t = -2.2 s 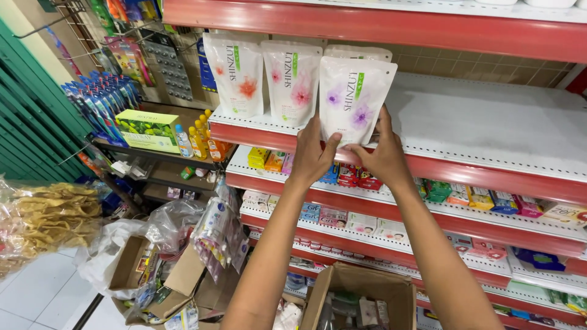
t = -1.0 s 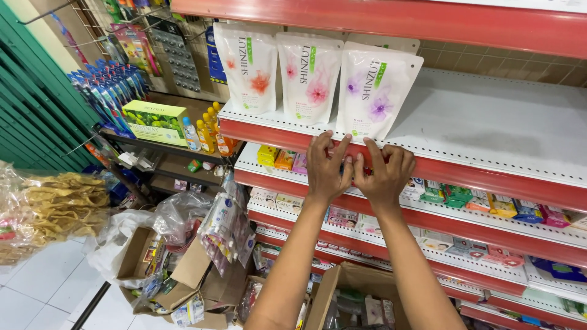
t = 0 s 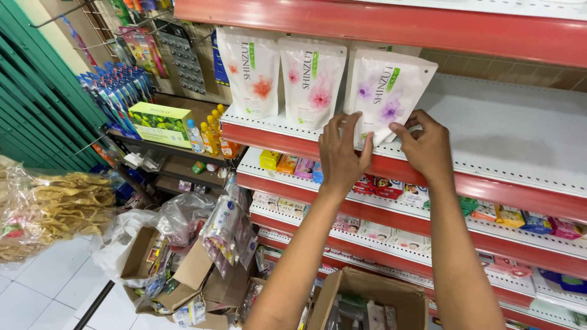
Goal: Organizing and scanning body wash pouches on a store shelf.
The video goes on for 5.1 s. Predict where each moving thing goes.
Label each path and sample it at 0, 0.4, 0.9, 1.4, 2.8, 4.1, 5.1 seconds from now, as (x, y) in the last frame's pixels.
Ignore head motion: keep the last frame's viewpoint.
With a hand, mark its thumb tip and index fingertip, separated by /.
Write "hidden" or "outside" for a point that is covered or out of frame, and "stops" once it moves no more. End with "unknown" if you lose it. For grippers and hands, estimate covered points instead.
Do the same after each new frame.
white Shinzui pouch with purple flowers: (385, 96) (381, 96) (383, 96) (384, 96) (383, 97) (383, 135) (383, 135)
gray checkered cloth: hidden hidden hidden hidden hidden (346, 329) outside
left hand: (371, 135)/(357, 114) (366, 137)/(359, 126) (364, 138)/(355, 126) (363, 138)/(355, 127) (342, 114)/(338, 107) (321, 194)/(319, 184) (338, 319)/(337, 291)
right hand: (392, 126)/(399, 126) (385, 125)/(395, 125) (375, 140)/(386, 121) (377, 138)/(385, 120) (399, 126)/(406, 115) (393, 231)/(397, 225) outside

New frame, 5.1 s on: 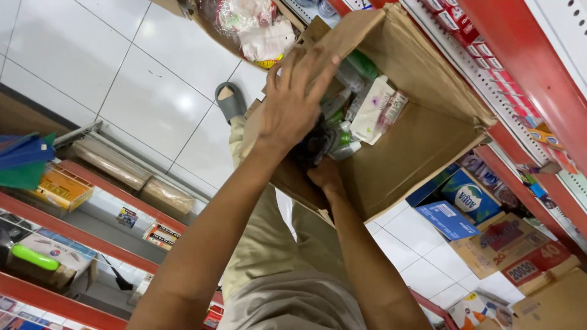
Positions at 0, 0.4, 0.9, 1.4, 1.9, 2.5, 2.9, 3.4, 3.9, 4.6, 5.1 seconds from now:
white Shinzui pouch with purple flowers: (371, 110) (383, 103) (372, 105) (363, 142) (355, 141) (442, 87) (291, 70) (289, 6) outside (180, 27) (206, 5)
gray checkered cloth: (318, 147) (342, 188) (329, 184) (365, 168) outside outside outside (389, 52) (234, 109) (287, 15) (317, 121)
left hand: (318, 105)/(338, 63) (375, 115)/(362, 108) (360, 120)/(355, 116) (314, 166)/(314, 151) (231, 127)/(390, 75) (231, 3)/(359, 91) (257, 103)/(318, 20) (208, 86)/outside outside outside outside
right hand: (308, 168)/(314, 157) (323, 202)/(329, 180) (325, 196)/(331, 176) (396, 155)/(372, 138) outside (317, 186)/(299, 167) outside (354, 17)/outside (171, 230)/(104, 201) (236, 97)/(243, 33) (270, 222)/(304, 143)

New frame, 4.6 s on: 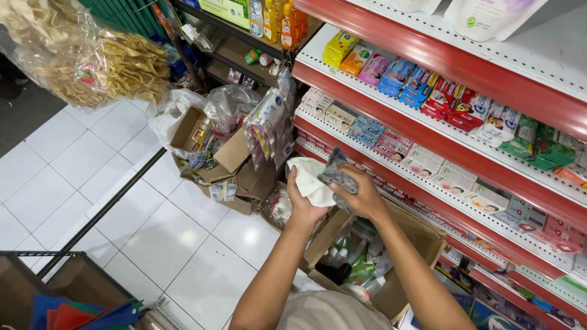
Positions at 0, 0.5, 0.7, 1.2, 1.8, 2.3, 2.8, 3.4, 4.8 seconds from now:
white Shinzui pouch with purple flowers: (312, 181) (318, 176) (314, 172) (309, 168) (313, 165) (305, 167) (315, 178) (318, 204) (345, 173)
gray checkered cloth: (338, 177) (350, 197) (345, 194) (336, 202) (327, 192) (339, 182) (348, 219) (379, 241) (379, 241)
black handheld barcode scanner: (334, 272) (334, 272) (334, 272) (334, 272) (334, 272) (334, 272) (334, 272) (334, 272) (398, 230)
left hand: (294, 165)/(319, 160) (298, 166)/(327, 158) (298, 163)/(317, 151) (298, 160)/(319, 151) (304, 165)/(323, 159) (301, 163)/(311, 151) (310, 174)/(326, 167) (313, 210)/(321, 207) (346, 198)/(348, 175)
right hand: (331, 188)/(329, 179) (342, 214)/(348, 193) (338, 214)/(348, 185) (332, 220)/(332, 201) (323, 213)/(324, 190) (332, 201)/(341, 177) (337, 219)/(341, 199) (369, 270)/(381, 266) (391, 230)/(400, 214)

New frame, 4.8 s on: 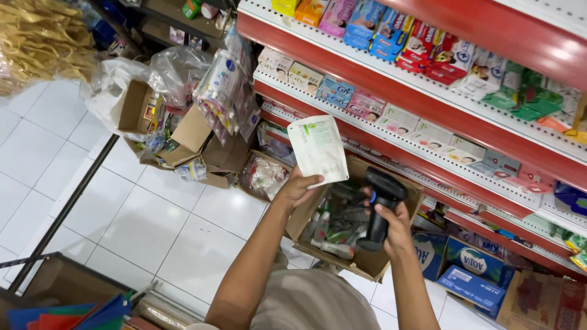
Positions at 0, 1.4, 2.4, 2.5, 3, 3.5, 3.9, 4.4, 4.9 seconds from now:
white Shinzui pouch with purple flowers: (318, 150) (299, 148) (319, 182) (322, 180) (381, 133) outside outside outside outside
black handheld barcode scanner: (382, 204) (367, 213) (334, 232) (334, 232) (334, 232) hidden hidden hidden hidden
left hand: (323, 180)/(322, 151) (298, 182)/(299, 155) (306, 197)/(320, 183) (309, 193)/(325, 180) (362, 169)/(357, 135) (433, 90)/outside outside outside outside
right hand: (374, 206)/(381, 185) (363, 221)/(355, 212) (340, 208)/(344, 198) (337, 201)/(346, 177) (401, 138)/(380, 130) outside outside outside outside

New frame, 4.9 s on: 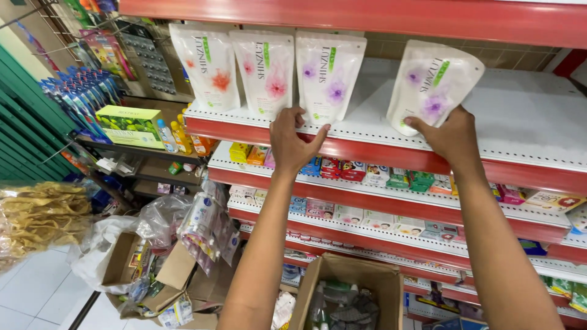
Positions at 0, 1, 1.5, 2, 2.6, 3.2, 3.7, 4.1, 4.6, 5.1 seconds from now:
white Shinzui pouch with purple flowers: (431, 88) (373, 55) (373, 49) (379, 47) (382, 46) (420, 67) (474, 80) (461, 88) (455, 87) (441, 68)
left hand: (329, 127)/(307, 113) (345, 122)/(312, 103) (346, 119)/(313, 97) (345, 115)/(316, 94) (344, 113)/(317, 96) (417, 104)/(404, 106) (445, 127)/(430, 139) (427, 138)/(410, 123) (435, 49)/(426, 61) (419, 120)/(407, 122)
right hand: (412, 117)/(429, 105) (376, 87)/(377, 80) (379, 86)/(376, 71) (378, 88)/(374, 71) (372, 78)/(372, 53) (433, 87)/(418, 77) (480, 102)/(465, 102) (512, 66)/(498, 67) (503, 44)/(494, 47) (442, 98)/(444, 82)

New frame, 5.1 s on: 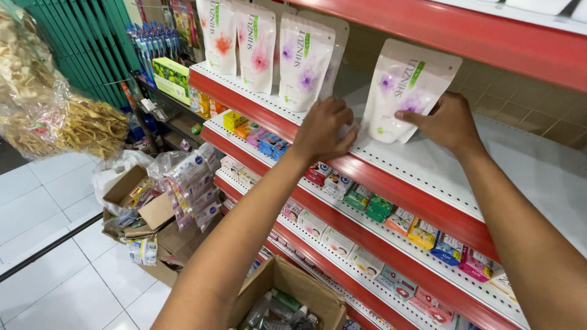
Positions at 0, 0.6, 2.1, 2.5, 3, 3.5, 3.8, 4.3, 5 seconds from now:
white Shinzui pouch with purple flowers: (406, 92) (368, 61) (358, 54) (356, 54) (340, 82) hidden hidden hidden hidden
white Shinzui bottle with orange flower: hidden hidden hidden hidden hidden outside outside outside (270, 319)
left hand: (355, 124)/(345, 123) (353, 133)/(351, 128) (355, 132)/(353, 123) (354, 130)/(352, 122) (350, 135)/(346, 128) (277, 244)/(278, 240) outside outside (259, 307)/(275, 317)
right hand: (399, 120)/(410, 108) (356, 87)/(366, 73) (340, 86)/(350, 69) (341, 89)/(351, 70) (341, 101)/(344, 86) unknown

